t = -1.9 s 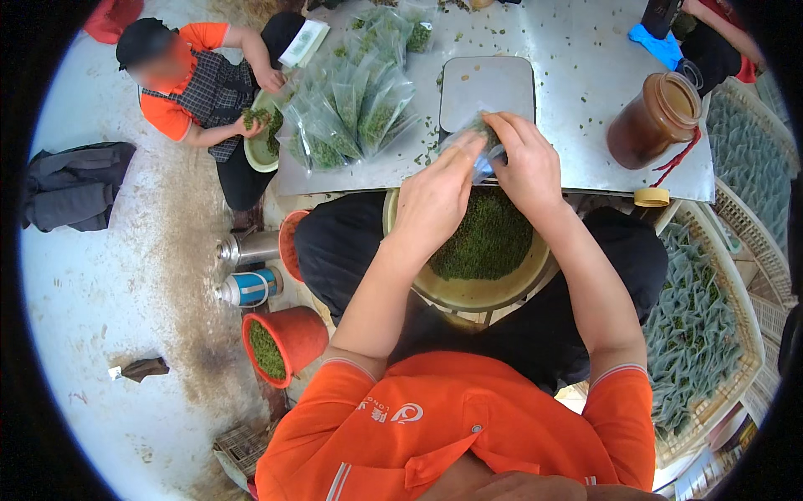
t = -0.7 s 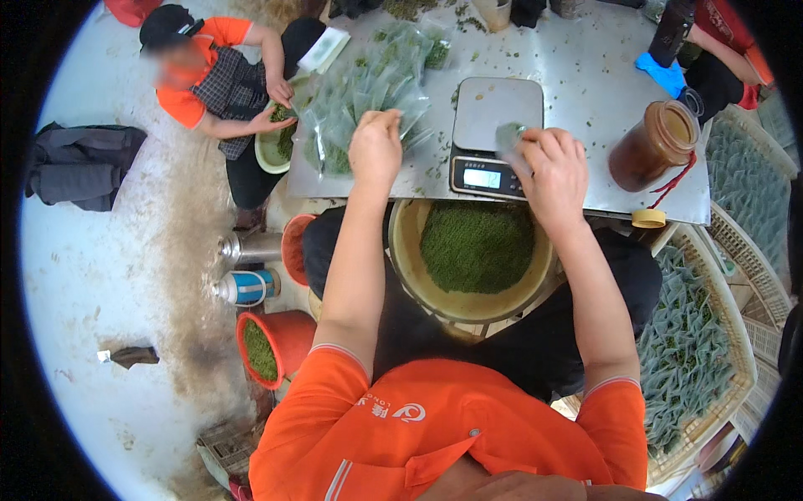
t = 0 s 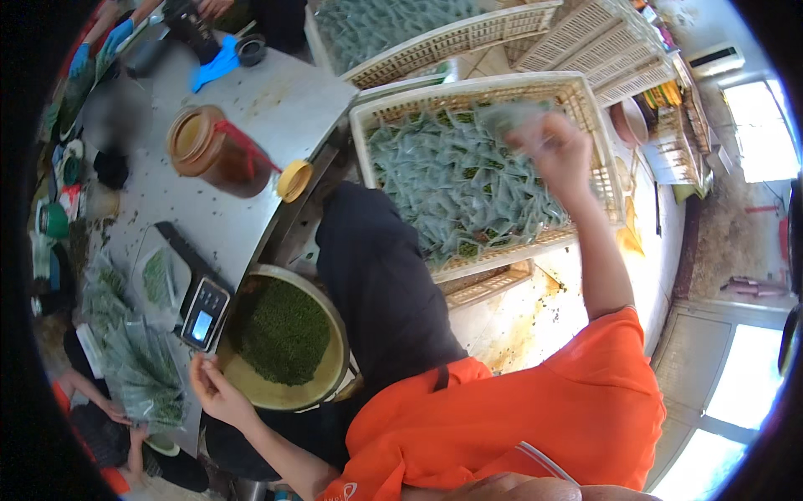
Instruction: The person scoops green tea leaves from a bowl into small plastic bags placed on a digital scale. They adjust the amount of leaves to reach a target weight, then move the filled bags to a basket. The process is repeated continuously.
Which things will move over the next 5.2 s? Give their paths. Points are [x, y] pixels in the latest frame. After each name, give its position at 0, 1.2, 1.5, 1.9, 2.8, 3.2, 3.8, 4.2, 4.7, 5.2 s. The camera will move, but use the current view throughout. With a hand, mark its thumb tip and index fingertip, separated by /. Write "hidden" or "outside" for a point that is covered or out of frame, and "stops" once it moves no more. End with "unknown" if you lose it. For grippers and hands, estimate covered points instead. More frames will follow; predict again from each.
small clear bag of tea leaves: [157, 277] [157, 277] [157, 277] [157, 277] [157, 277] [157, 277] [157, 277] [157, 277] [166, 286] [170, 306]
left hand: [206, 366]/[197, 356] [330, 327]/[324, 338] [324, 314]/[316, 316] [210, 314]/[183, 305] [206, 318]/[185, 314] [201, 320]/[192, 315] [223, 346]/[213, 340] [246, 349]/[236, 341] [203, 315]/[178, 295] [182, 334]/[169, 310]
right hand: [524, 138]/[531, 137] [446, 141]/[456, 118] [204, 231]/[189, 218] [192, 289]/[182, 289] [192, 282]/[184, 282] [189, 271]/[181, 274] [188, 262]/[183, 266] [191, 260]/[184, 262] [196, 301]/[188, 297] [192, 300]/[163, 289]

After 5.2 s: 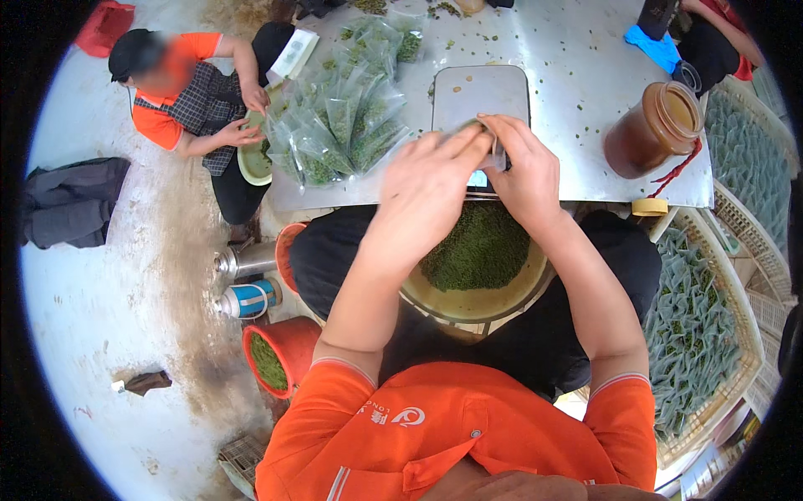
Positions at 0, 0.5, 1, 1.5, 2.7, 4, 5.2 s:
small clear bag of tea leaves: [484, 140] [484, 150] [491, 155] [616, 277] [725, 352] hidden hidden
small clear bag of tea leaves: hidden hidden [318, 135] [485, 122] stops
left hand: [465, 169]/[482, 142] [480, 191]/[494, 161] [330, 108]/[321, 99] [396, 153]/[401, 128] [533, 268]/[532, 260] [505, 262]/[506, 257] [461, 235]/[461, 214]
right hand: [489, 156]/[486, 120] [500, 163]/[497, 146] [500, 165]/[500, 160] [619, 302]/[626, 294] [730, 350]/[732, 346] [550, 146]/[547, 135] [542, 148]/[539, 140]

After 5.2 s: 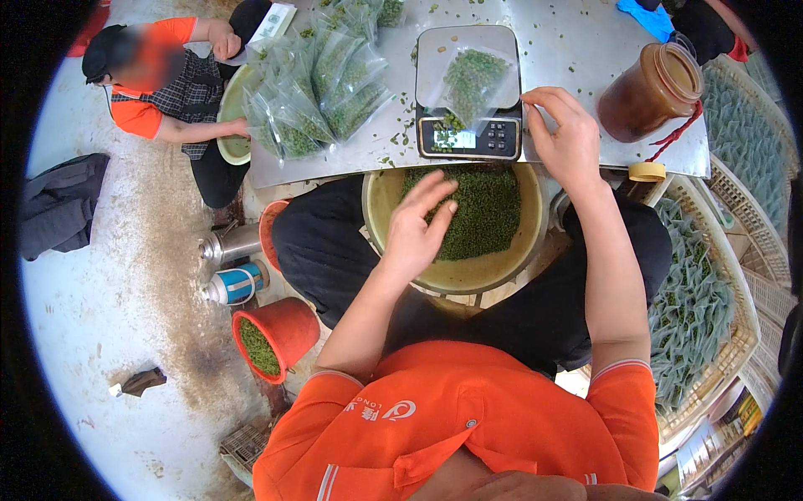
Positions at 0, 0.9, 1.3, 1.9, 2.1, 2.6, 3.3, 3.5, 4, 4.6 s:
small clear bag of tea leaves: [472, 81] [472, 81] [472, 81] [472, 81] [472, 81] [472, 81] [472, 81] [473, 82] [468, 120] [463, 123]
left hand: [449, 201]/[449, 179] [439, 179]/[434, 167] [445, 152]/[427, 137] [439, 134]/[439, 129] [440, 146]/[437, 138] [445, 154]/[439, 147] [460, 164]/[454, 136] [462, 163]/[456, 132] [446, 154]/[467, 129] [453, 160]/[468, 133]
right hand: [533, 109]/[530, 100] [531, 109]/[527, 102] [529, 110]/[526, 104] [528, 113]/[525, 105] [530, 113]/[525, 105] [529, 116]/[522, 107] [502, 125]/[497, 99] [499, 123]/[495, 101] [478, 134]/[482, 98] [483, 136]/[475, 102]

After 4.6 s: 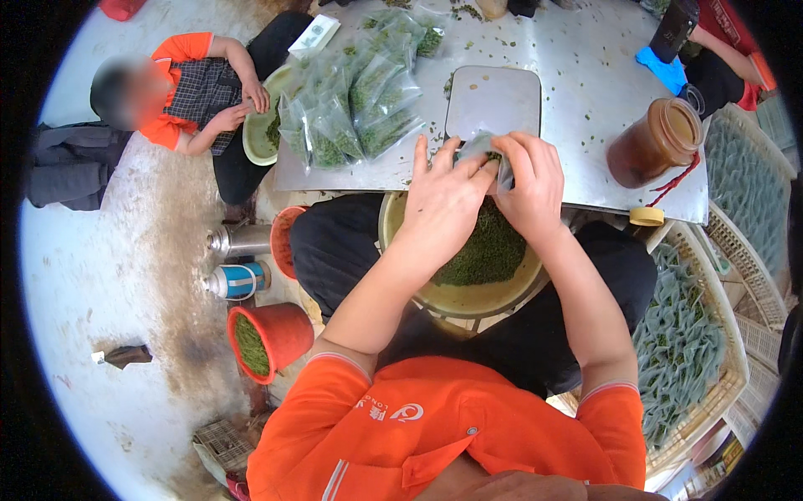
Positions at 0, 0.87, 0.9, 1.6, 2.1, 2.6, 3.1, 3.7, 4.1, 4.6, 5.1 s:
small clear bag of tea leaves: [487, 158] [471, 248] [493, 256] [667, 425] hidden hidden hidden hidden hidden hidden hidden
left hand: [474, 189]/[491, 167] [435, 101]/[448, 90] [427, 107]/[439, 93] [484, 228]/[490, 222] [484, 249]/[487, 242] [470, 270]/[472, 257] [493, 226]/[488, 222] [458, 191]/[458, 195] [452, 170]/[453, 164] [455, 168]/[452, 157] [481, 158]/[490, 131]
right hand: [503, 171]/[500, 140] [503, 271]/[503, 262] [516, 281]/[519, 273] [670, 424]/[670, 424] [689, 365]/[704, 360] [564, 139]/[567, 121] [557, 132]/[557, 122] [553, 137]/[552, 126] [553, 138]/[552, 127] [547, 139]/[546, 130] [504, 155]/[507, 147]

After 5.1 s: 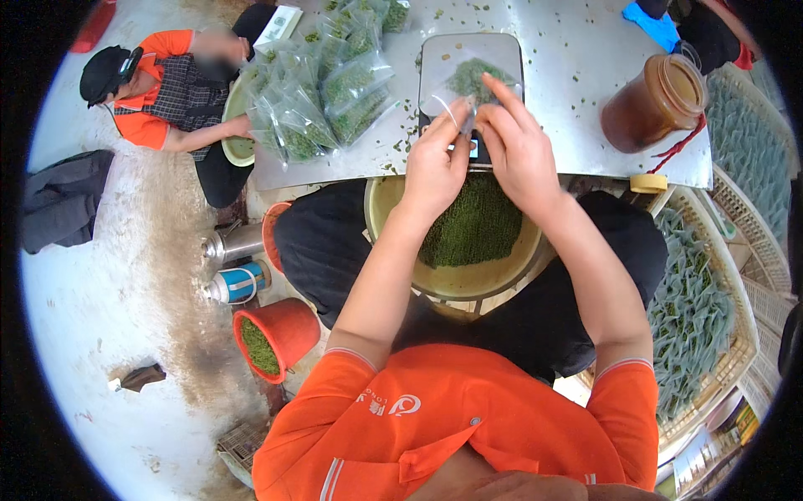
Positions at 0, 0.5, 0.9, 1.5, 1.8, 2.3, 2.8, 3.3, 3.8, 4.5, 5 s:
small clear bag of tea leaves: [472, 85] [476, 110] [480, 115] [485, 141] [493, 222] [741, 390] [687, 380] hidden hidden hidden hidden
small clear bag of tea leaves: hidden hidden [344, 79] [364, 59] [473, 78] stops
left hand: [461, 132]/[467, 102] [450, 142]/[476, 113] [458, 152]/[484, 120] [362, 56]/[364, 47] [423, 81]/[440, 68] [466, 213]/[471, 206] [498, 250]/[502, 243] [491, 266]/[490, 252] [522, 230]/[500, 223] [450, 232]/[457, 223] [436, 151]/[445, 132]
right hand: [485, 127]/[487, 118] [480, 127]/[480, 92] [491, 130]/[488, 102] [499, 159]/[495, 149] [514, 244]/[513, 238] [739, 387]/[743, 387] [691, 379]/[693, 372] [705, 369]/[711, 367] [595, 142]/[603, 129] [536, 101]/[540, 100] [534, 104]/[538, 103]

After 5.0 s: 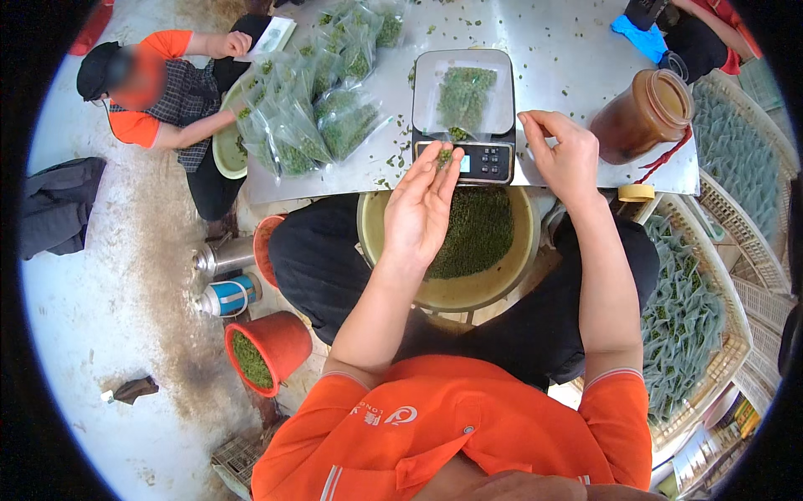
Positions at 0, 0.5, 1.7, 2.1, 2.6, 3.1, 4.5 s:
small clear bag of tea leaves: [464, 98] [464, 98] [464, 98] [464, 98] [477, 128] [470, 136] [618, 258]
left hand: [429, 167]/[437, 148] [428, 223]/[441, 206] [449, 211]/[449, 181] [457, 170]/[456, 133] [447, 161]/[470, 129] [455, 175]/[476, 146] [367, 141]/[370, 125]
right hand: [524, 119]/[528, 118] [523, 120]/[526, 118] [526, 119]/[528, 108] [483, 141]/[486, 128] [475, 148]/[471, 104] [477, 142]/[473, 114] [625, 288]/[628, 277]

